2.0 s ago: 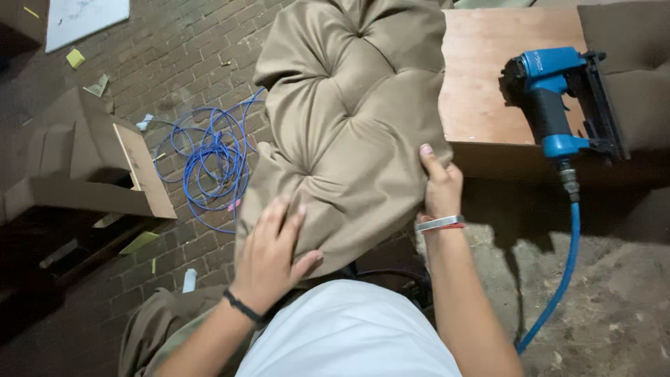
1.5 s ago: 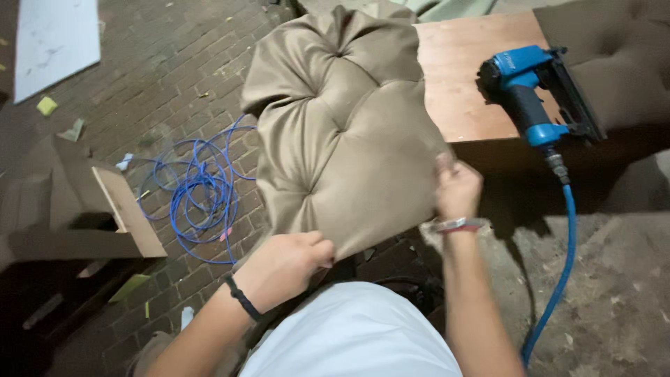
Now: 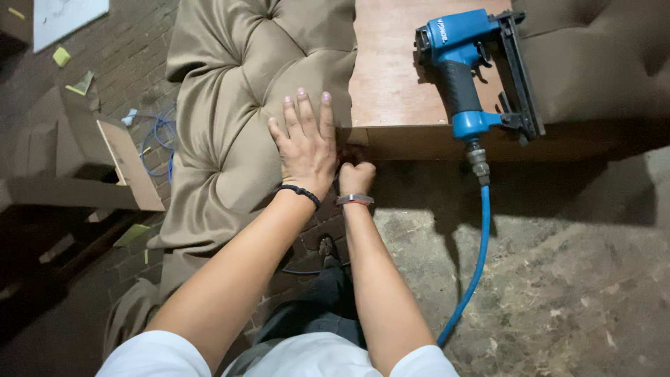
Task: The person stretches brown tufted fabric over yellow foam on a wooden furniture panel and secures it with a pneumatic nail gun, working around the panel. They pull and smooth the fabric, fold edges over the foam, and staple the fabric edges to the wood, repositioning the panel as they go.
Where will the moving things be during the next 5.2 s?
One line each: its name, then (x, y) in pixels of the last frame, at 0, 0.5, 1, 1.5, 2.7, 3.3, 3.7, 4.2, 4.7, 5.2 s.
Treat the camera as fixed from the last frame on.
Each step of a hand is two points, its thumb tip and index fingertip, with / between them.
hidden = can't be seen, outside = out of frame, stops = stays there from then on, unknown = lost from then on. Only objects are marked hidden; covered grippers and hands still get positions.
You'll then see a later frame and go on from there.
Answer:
blue pneumatic staple gun: (471, 73) (471, 73) (459, 76) (375, 192) (364, 193) (359, 196) (398, 186) (479, 38) (382, 19) (380, 34)
brown tufted fabric cover: (256, 115) (255, 118) (256, 113) (253, 119) (252, 119) (253, 117) (255, 101) (257, 84) (260, 79) (263, 77)
left hand: (325, 130)/(323, 91) (321, 125)/(321, 92) (328, 121)/(321, 88) (327, 121)/(323, 91) (322, 132)/(324, 97) (319, 132)/(327, 98) (343, 155)/(316, 91) (343, 90)/(326, 46) (355, 96)/(347, 41) (363, 91)/(353, 45)
right hand: (347, 160)/(345, 157) (426, 122)/(431, 117) (440, 110)/(478, 65) (392, 206)/(368, 171) (354, 196)/(352, 190) (348, 202)/(345, 190) (380, 203)/(388, 184) (450, 76)/(471, 18) (375, 39)/(392, 38) (380, 53)/(405, 51)

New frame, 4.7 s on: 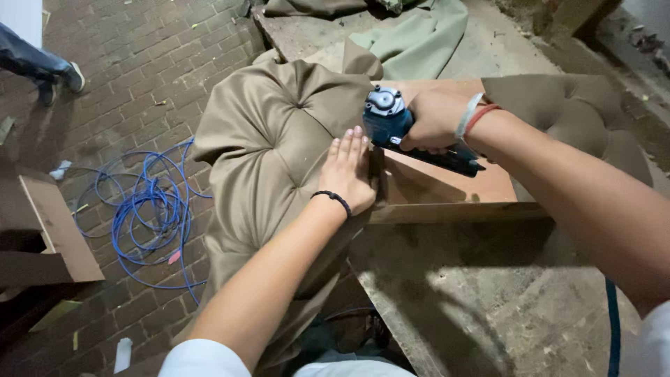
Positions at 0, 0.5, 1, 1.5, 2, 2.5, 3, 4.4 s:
blue pneumatic staple gun: (408, 131) (398, 144) (407, 186) (412, 281) (389, 281) (414, 255) (471, 161) (462, 140)
upholstered wooden furniture panel: (440, 152) (440, 152) (440, 152) (440, 152) (440, 152) (440, 152) (440, 152) (415, 146)
brown tufted fabric cover: (283, 162) (283, 160) (285, 163) (286, 167) (287, 167) (290, 169) (287, 166) (279, 193)
left hand: (371, 178)/(362, 134) (377, 174)/(366, 137) (373, 182)/(368, 138) (383, 181)/(371, 140) (381, 182)/(370, 141) (384, 177)/(377, 141) (383, 178)/(369, 136) (240, 258)/(227, 214)
right hand: (404, 145)/(415, 144) (406, 155)/(426, 155) (418, 195)/(436, 197) (414, 274)/(423, 247) (383, 274)/(399, 255) (421, 252)/(432, 260) (470, 186)/(491, 165) (453, 157)/(488, 125)

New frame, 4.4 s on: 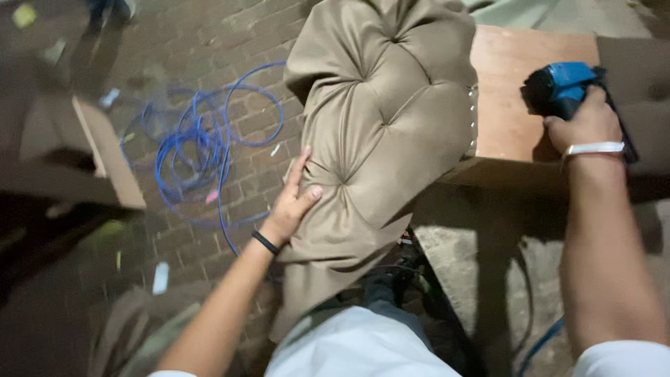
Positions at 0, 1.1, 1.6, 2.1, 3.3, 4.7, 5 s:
blue pneumatic staple gun: (571, 99) outside (579, 294) (598, 326) stops
upholstered wooden furniture panel: (529, 96) (626, 146) (626, 146) (611, 144) (500, 173) (502, 200) (492, 208)
brown tufted fabric cover: (372, 131) (576, 327) stops
pale green and brown fabric scrap: (508, 10) (508, 10) (508, 10) (508, 10) (350, 65) outside (539, 12)
left hand: (320, 193)/(308, 149) outside (460, 138)/(459, 127) (543, 135)/(539, 134) (357, 117)/(335, 99) outside (539, 87)/(529, 75)
right hand: (542, 122)/(591, 91) outside (523, 282)/(562, 254) (413, 259)/(477, 248) (446, 251)/(453, 235) (440, 141)/(439, 140) (437, 171)/(442, 169)

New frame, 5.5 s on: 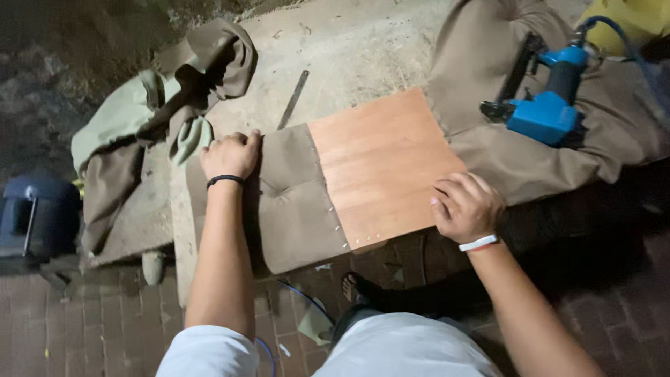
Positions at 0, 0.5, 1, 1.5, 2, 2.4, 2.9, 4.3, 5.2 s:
blue pneumatic staple gun: (544, 92) (544, 92) (544, 92) (544, 92) (544, 92) (571, 76) (556, 63) stops
brown tufted fabric cover: (529, 120) (565, 128) (551, 124) (546, 123) (541, 127) (541, 129) (549, 113) (549, 123) (525, 117)
left hand: (255, 133)/(241, 143) (505, 220)/(502, 170) (499, 187)/(510, 164) (511, 207)/(527, 197) (506, 208)/(509, 197) (502, 122)/(527, 78) (546, 184)/(553, 151) (514, 202)/(533, 186) (561, 175)/(572, 141)
right hand: (433, 196)/(437, 188) (496, 217)/(492, 213) (521, 202)/(512, 198) (573, 159)/(539, 170) (560, 173)/(554, 184) (550, 168)/(546, 174) (552, 158)/(552, 161) (559, 182)/(561, 194) (553, 197)/(547, 194)

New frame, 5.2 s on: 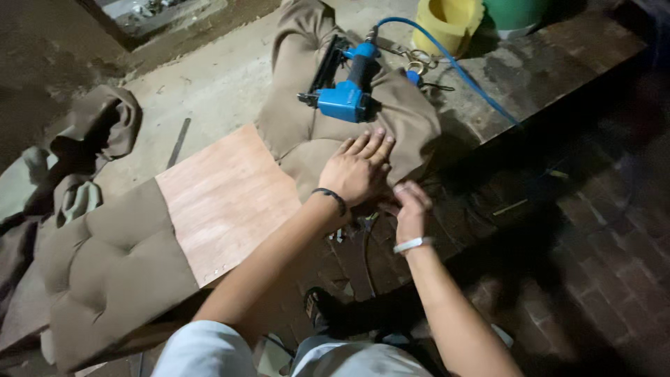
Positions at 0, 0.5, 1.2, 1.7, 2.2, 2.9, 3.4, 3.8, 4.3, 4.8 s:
blue pneumatic staple gun: (343, 82) (343, 82) (343, 82) (343, 82) (334, 75) (435, 218) (381, 227) (387, 225) (391, 226) (366, 111)
brown tufted fabric cover: (345, 126) (349, 120) (345, 126) (341, 125) (330, 118) (334, 123) (333, 124) (333, 123) (334, 121) (322, 131)
left hand: (388, 169)/(391, 138) (382, 168)/(388, 140) (369, 149)/(367, 122) (371, 171)/(365, 130) (367, 167)/(362, 129) (358, 169)/(360, 135) (355, 170)/(358, 136) (357, 169)/(359, 135) (356, 169)/(359, 134) (310, 226)/(326, 187)
right hand: (407, 187)/(404, 185) (451, 146)/(466, 148) (384, 180)/(382, 194) (372, 179)/(367, 184) (345, 78)/(327, 71) (440, 219)/(433, 218) (385, 219)/(397, 229) (391, 215)/(396, 221) (404, 217)/(406, 227) (368, 138)/(361, 94)

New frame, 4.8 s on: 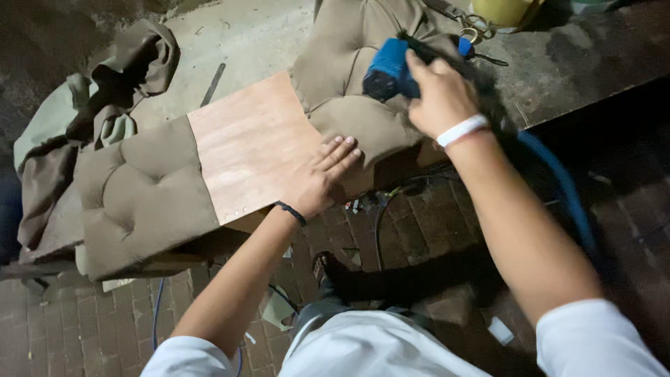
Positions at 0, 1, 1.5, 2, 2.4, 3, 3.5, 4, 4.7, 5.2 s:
blue pneumatic staple gun: (414, 71) (419, 94) (419, 94) (416, 78) (418, 133) (389, 215) (366, 218) (416, 234) (385, 218) (382, 213)
brown tufted fabric cover: (361, 89) (380, 95) (374, 102) (369, 98) (374, 82) (386, 96) (384, 98) (387, 88) (379, 98) (376, 97)
left hand: (334, 188)/(356, 150) (358, 185)/(365, 172) (358, 184)/(381, 138) (348, 173)/(377, 133) (350, 186)/(378, 131) (347, 178)/(380, 132) (339, 177)/(379, 133) (380, 146)/(382, 107) (361, 177)/(372, 125) (359, 178)/(370, 124)
right hand: (410, 103)/(411, 52) (368, 186)/(364, 184) (365, 192)/(369, 180) (402, 123)/(427, 85) (421, 165)/(432, 134) (375, 226)/(380, 224) (356, 231)/(362, 228) (416, 227)/(411, 231) (399, 202)/(398, 214) (395, 202)/(399, 220)

